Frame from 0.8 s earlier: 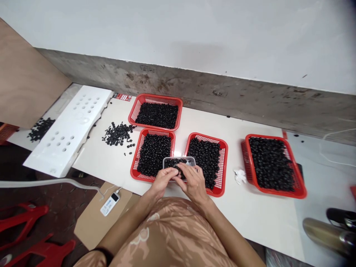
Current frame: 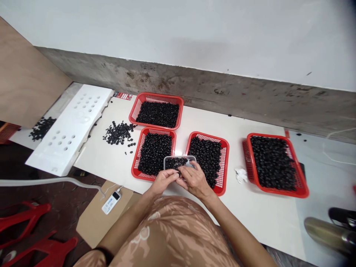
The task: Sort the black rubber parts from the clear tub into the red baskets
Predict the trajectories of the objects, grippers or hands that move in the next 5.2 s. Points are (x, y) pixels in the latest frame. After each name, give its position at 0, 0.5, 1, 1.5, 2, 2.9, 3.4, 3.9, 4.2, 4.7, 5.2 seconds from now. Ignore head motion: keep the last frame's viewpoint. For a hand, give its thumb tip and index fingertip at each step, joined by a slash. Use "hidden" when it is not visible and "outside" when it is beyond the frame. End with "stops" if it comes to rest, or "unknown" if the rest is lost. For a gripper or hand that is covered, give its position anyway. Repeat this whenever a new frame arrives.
left hand: (179, 175)/(181, 177) (181, 175)/(183, 179) (183, 180)/(185, 179) (170, 167)/(174, 166) (174, 167)/(175, 165) (175, 171)/(174, 157) (176, 168)/(175, 158) (169, 166)/(169, 163) (168, 166)/(169, 164) (174, 169)/(176, 168) (175, 171)/(176, 168)
right hand: (177, 177)/(176, 170) (178, 178)/(177, 171) (185, 180)/(183, 175) (191, 167)/(189, 167) (186, 165)/(184, 168) (182, 168)/(176, 163) (183, 176)/(174, 162) unknown

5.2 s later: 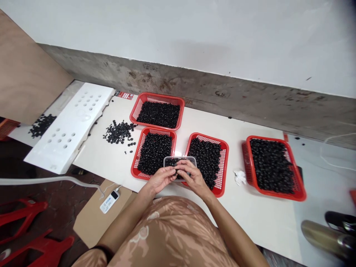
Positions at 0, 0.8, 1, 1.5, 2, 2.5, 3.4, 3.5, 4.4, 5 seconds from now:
left hand: (175, 171)/(177, 168) (177, 173)/(176, 165) (178, 172)/(175, 164) (180, 171)/(180, 171) (178, 173)/(180, 177) (183, 180)/(184, 184) (173, 171)/(172, 170) (173, 172)/(172, 170) (175, 167)/(175, 165) (174, 169)/(173, 168)
right hand: (180, 171)/(175, 169) (182, 171)/(175, 169) (182, 172)/(177, 167) (179, 174)/(178, 165) (178, 175)/(176, 168) (180, 183)/(177, 178) (186, 171)/(185, 173) (186, 170)/(185, 172) (186, 168)/(184, 170) (182, 174)/(182, 174)

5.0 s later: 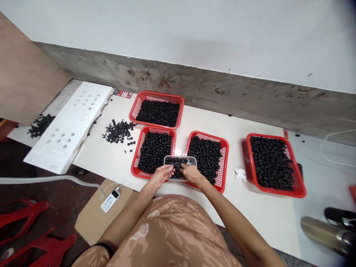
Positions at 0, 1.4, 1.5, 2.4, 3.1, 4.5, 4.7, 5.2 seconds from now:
right hand: (182, 173)/(182, 173) (183, 168)/(183, 168) (182, 169)/(183, 170) (187, 166)/(186, 167) (181, 170)/(183, 170) (184, 167)/(182, 168) (186, 167)/(184, 169) (181, 169)/(182, 170)

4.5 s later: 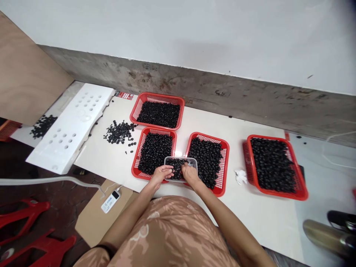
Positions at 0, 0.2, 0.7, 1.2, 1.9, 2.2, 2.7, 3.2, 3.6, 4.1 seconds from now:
left hand: (173, 170)/(173, 168) (173, 170)/(173, 168) (174, 170)/(173, 168) (174, 170)/(173, 167) (174, 171)/(174, 168) (176, 173)/(175, 167) (178, 172)/(179, 165) (175, 174)/(174, 171) (171, 177)/(171, 175) (175, 175)/(176, 174)
right hand: (185, 168)/(183, 169) (186, 168)/(184, 170) (182, 170)/(183, 171) (185, 168)/(184, 168) (183, 170)/(181, 170) (180, 172)/(178, 174) (179, 170)/(179, 170) (182, 167)/(181, 171) (183, 171)/(181, 173) (177, 173)/(175, 171)

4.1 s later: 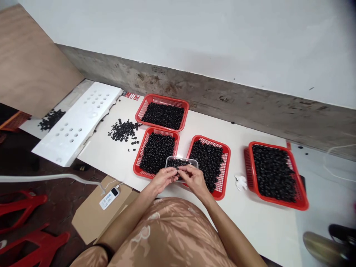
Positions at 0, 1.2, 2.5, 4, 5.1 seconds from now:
handful of small black rubber parts: (178, 174) (181, 171) (182, 170) (185, 175) (185, 176)
left hand: (177, 172)/(179, 172) (181, 170)/(180, 162) (182, 170)/(183, 174) stops

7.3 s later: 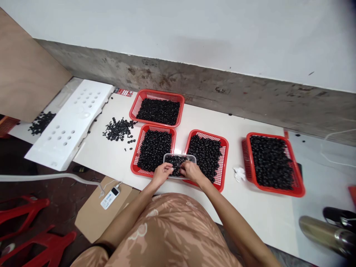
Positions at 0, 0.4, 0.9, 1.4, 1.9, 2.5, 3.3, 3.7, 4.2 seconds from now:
left hand: (174, 168)/(173, 166) (178, 163)/(177, 162) (173, 169)/(173, 167) (177, 168)/(178, 164) (179, 167)/(178, 160) (179, 173)/(181, 167) (174, 166)/(175, 164) (179, 167)/(180, 167) (179, 168)/(181, 166)
right hand: (182, 168)/(182, 168) (187, 162)/(186, 164) (184, 169)/(183, 170) (180, 167)/(176, 167) (181, 165)/(175, 159) (181, 166)/(177, 160) (181, 164)/(180, 165) (180, 165)/(177, 163) (184, 166)/(181, 167)

